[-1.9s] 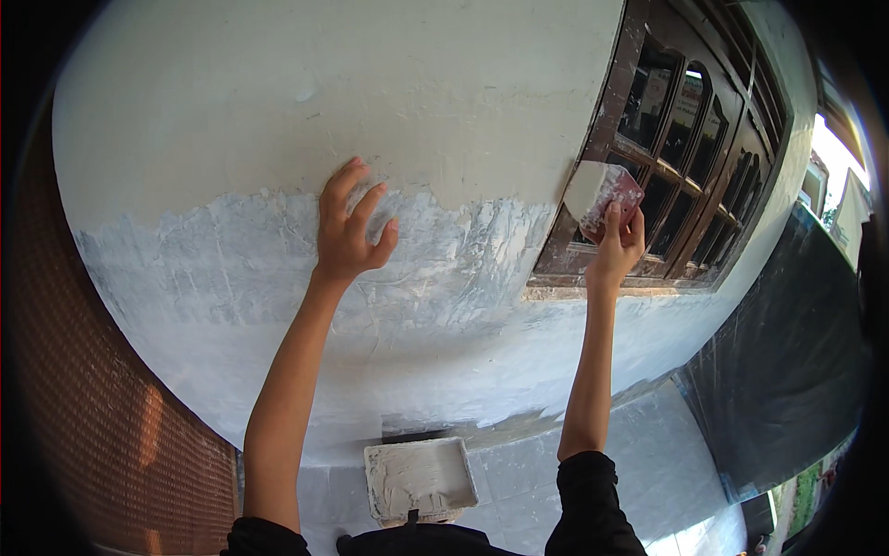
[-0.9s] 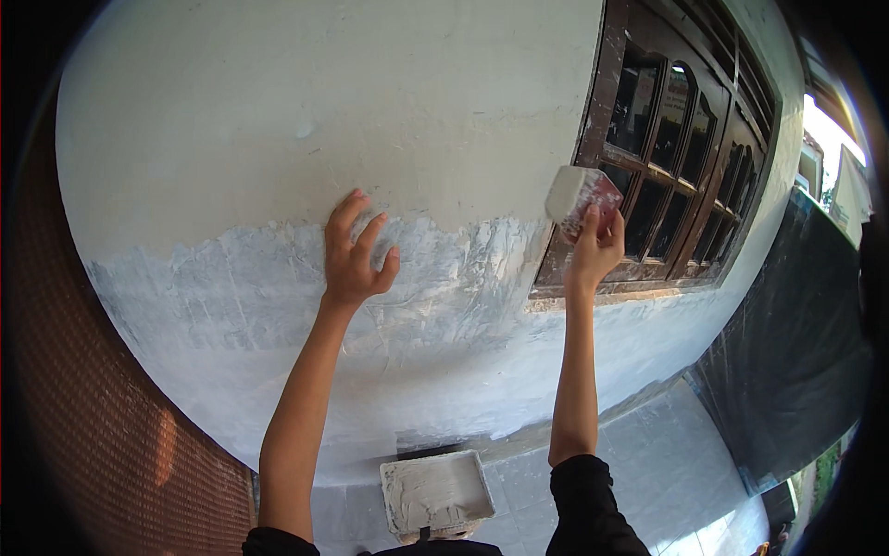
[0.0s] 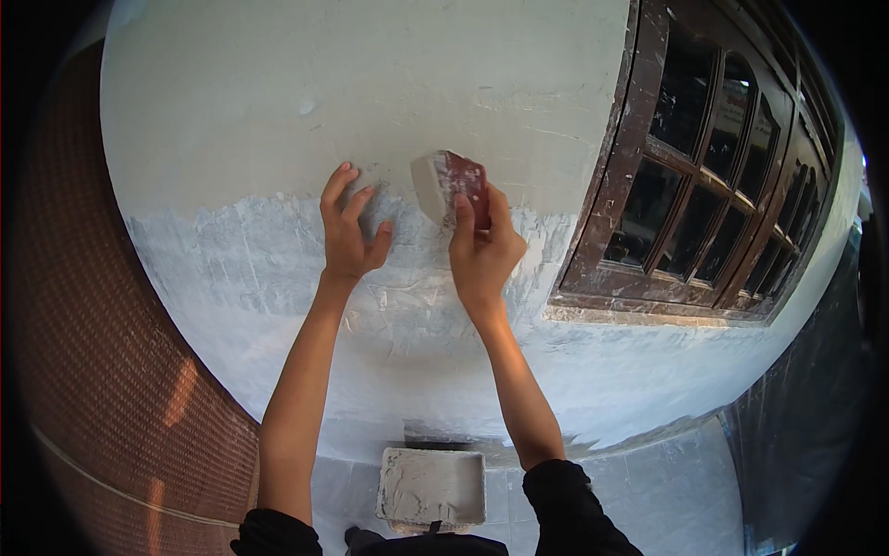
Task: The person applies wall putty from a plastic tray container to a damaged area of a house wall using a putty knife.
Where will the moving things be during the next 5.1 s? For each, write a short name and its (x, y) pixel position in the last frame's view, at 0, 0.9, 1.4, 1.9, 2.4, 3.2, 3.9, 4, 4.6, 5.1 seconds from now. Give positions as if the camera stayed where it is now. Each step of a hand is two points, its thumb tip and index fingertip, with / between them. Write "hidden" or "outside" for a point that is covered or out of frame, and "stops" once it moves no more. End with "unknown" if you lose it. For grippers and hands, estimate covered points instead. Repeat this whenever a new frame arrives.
dark red putty knife: (453, 189) (598, 234) (515, 403) (482, 455) (475, 498) (468, 509) (462, 515) (459, 516) (458, 518) (468, 502)
left hand: (386, 216)/(368, 183) (388, 241)/(375, 206) (323, 383)/(301, 349) (376, 469)/(350, 430) (408, 514)/(393, 492) (420, 524)/(397, 503) (420, 524)/(380, 507) (420, 525)/(379, 508) (421, 525)/(379, 507) (410, 519)/(375, 499)
right hand: (463, 199)/(476, 183) (608, 250)/(623, 238) (522, 421)/(548, 395) (487, 462)/(502, 448) (480, 500)/(486, 491) (474, 508)/(470, 498) (471, 514)/(467, 507) (468, 514)/(463, 509) (469, 515)/(460, 511) (473, 499)/(470, 488)

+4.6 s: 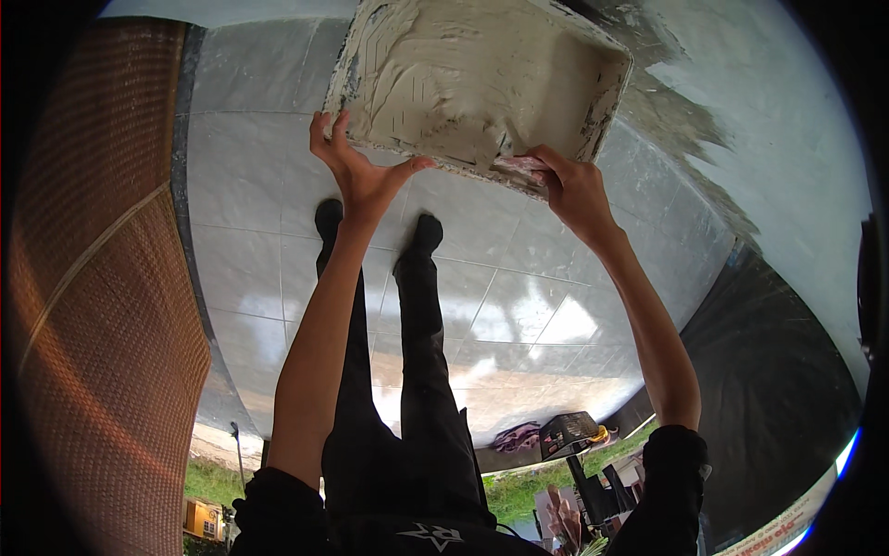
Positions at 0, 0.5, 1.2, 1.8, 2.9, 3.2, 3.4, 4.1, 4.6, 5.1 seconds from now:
dark red putty knife: (520, 168) (587, 161) hidden hidden hidden hidden hidden hidden hidden hidden
left hand: (434, 162)/(341, 111) (415, 148)/(330, 89) unknown
right hand: (543, 172)/(531, 157) (607, 166)/(604, 128) unknown

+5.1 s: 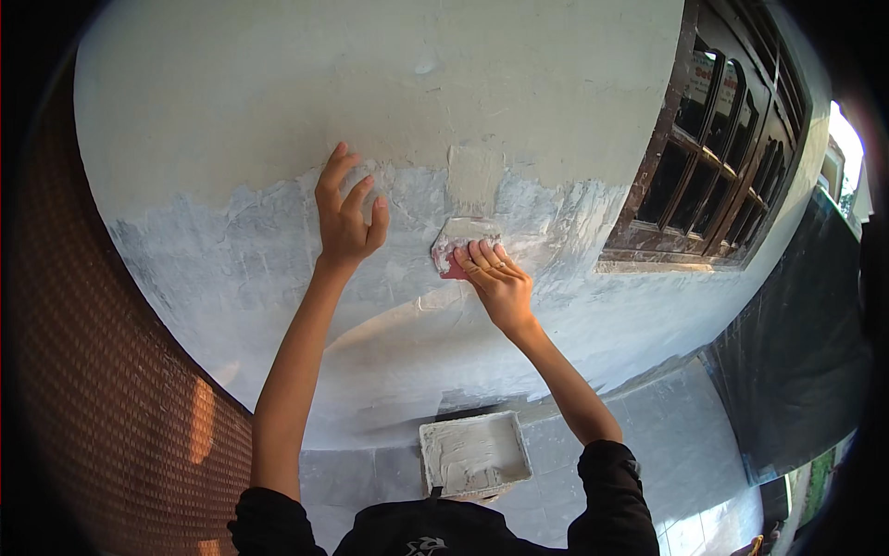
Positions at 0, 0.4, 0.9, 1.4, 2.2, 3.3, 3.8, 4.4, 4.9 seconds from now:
dark red putty knife: (464, 247) (523, 244) (486, 177) (509, 151) (536, 142) (546, 179) (553, 176) (603, 178) (613, 188)
left hand: (379, 195)/(369, 175) (391, 199)/(386, 181) (392, 183)/(385, 165) (386, 184)/(381, 164) unknown
right hand: (471, 271)/(458, 251) (534, 258)/(535, 242) (499, 183)/(511, 165) (523, 156)/(537, 144) (544, 145)/(555, 134) (555, 189)/(564, 179) (561, 185)/(571, 176) (612, 184)/(618, 175) (624, 195)/(629, 187)

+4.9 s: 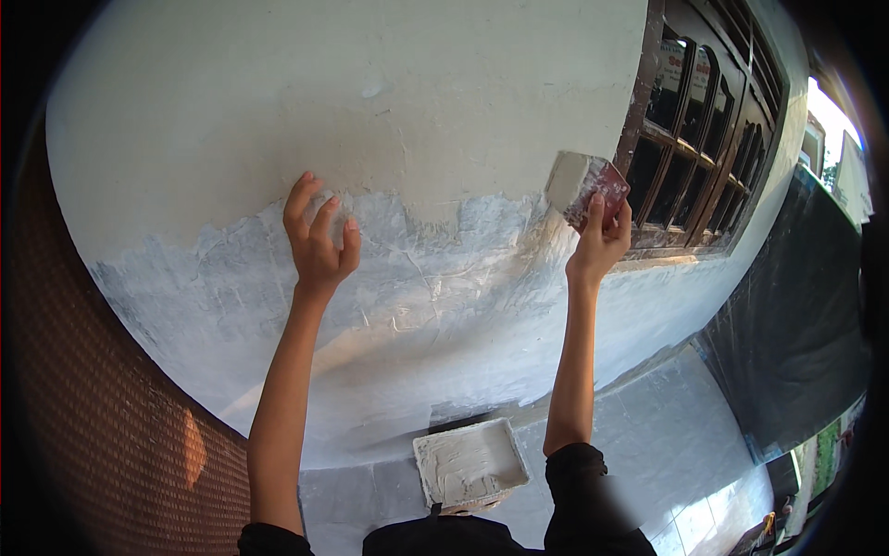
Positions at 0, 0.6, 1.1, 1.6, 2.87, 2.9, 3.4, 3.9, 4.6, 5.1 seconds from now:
dark red putty knife: (586, 189) (479, 196) (487, 184) (449, 195) (520, 188) (500, 188) (503, 191) (448, 196) (499, 172) (529, 166)
left hand: (345, 214)/(332, 195) (351, 216)/(339, 197) (345, 218)/(334, 199) (345, 220)/(332, 198) (350, 221)/(336, 199) (348, 221)/(333, 199) (350, 221)/(333, 197) (352, 224)/(338, 199) (360, 226)/(347, 203) (364, 224)/(351, 201)
right hand: (598, 195)/(604, 187) (491, 207)/(502, 191) (500, 191)/(512, 175) (462, 200)/(472, 185) (537, 198)/(543, 184) (516, 197)/(522, 182) (516, 197)/(523, 183) (464, 203)/(474, 186) (513, 177)/(521, 166) (541, 171)/(550, 161)

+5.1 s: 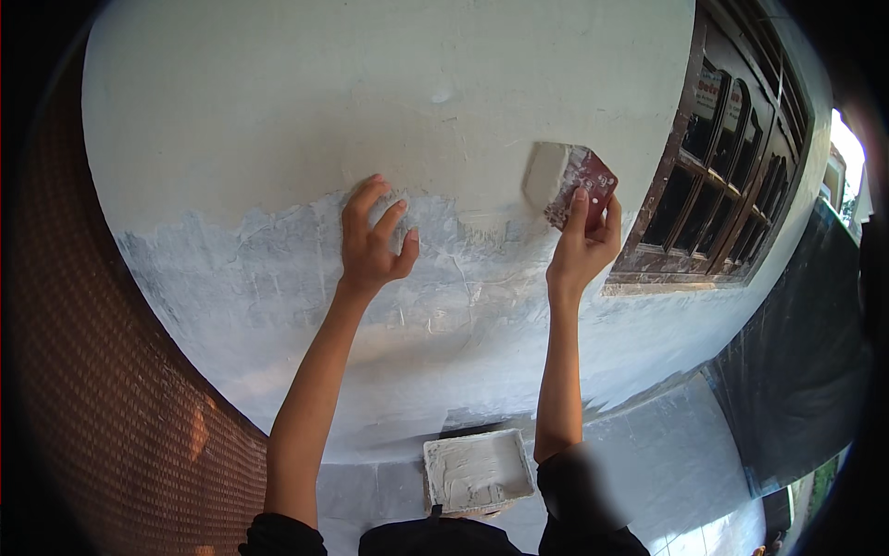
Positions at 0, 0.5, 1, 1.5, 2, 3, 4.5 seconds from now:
dark red putty knife: (571, 185) (526, 167) (477, 190) (480, 197) (534, 208) (539, 207) (551, 193)
left hand: (410, 226)/(402, 202) (402, 227)/(393, 203) (402, 227)/(391, 203) (401, 225)/(390, 201) (403, 227)/(396, 203) (408, 230)/(400, 205) (394, 229)/(383, 204)
right hand: (582, 191)/(589, 182) (542, 174)/(547, 163) (488, 199)/(498, 186) (491, 206)/(503, 193) (546, 214)/(551, 204) (552, 216)/(558, 203) (564, 201)/(569, 190)

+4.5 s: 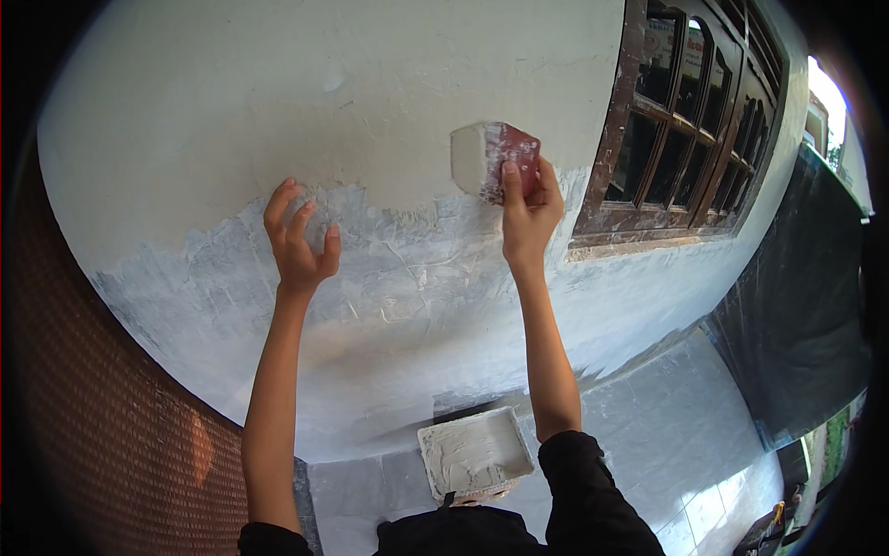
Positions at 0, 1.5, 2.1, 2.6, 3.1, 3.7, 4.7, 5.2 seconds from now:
dark red putty knife: (495, 161) (580, 134) (587, 132) (562, 156) (478, 161) (463, 180) (598, 168) (567, 156)
left hand: (331, 224)/(311, 201) (349, 227)/(332, 205) (348, 227)/(329, 205) (345, 228)/(327, 205) (340, 228)/(319, 206) stops
right hand: (509, 167)/(515, 156) (592, 135)/(602, 127) (598, 134)/(603, 126) (577, 158)/(581, 151) (491, 165)/(500, 154) (479, 186)/(488, 172) (605, 171)/(608, 162) (580, 162)/(581, 151)

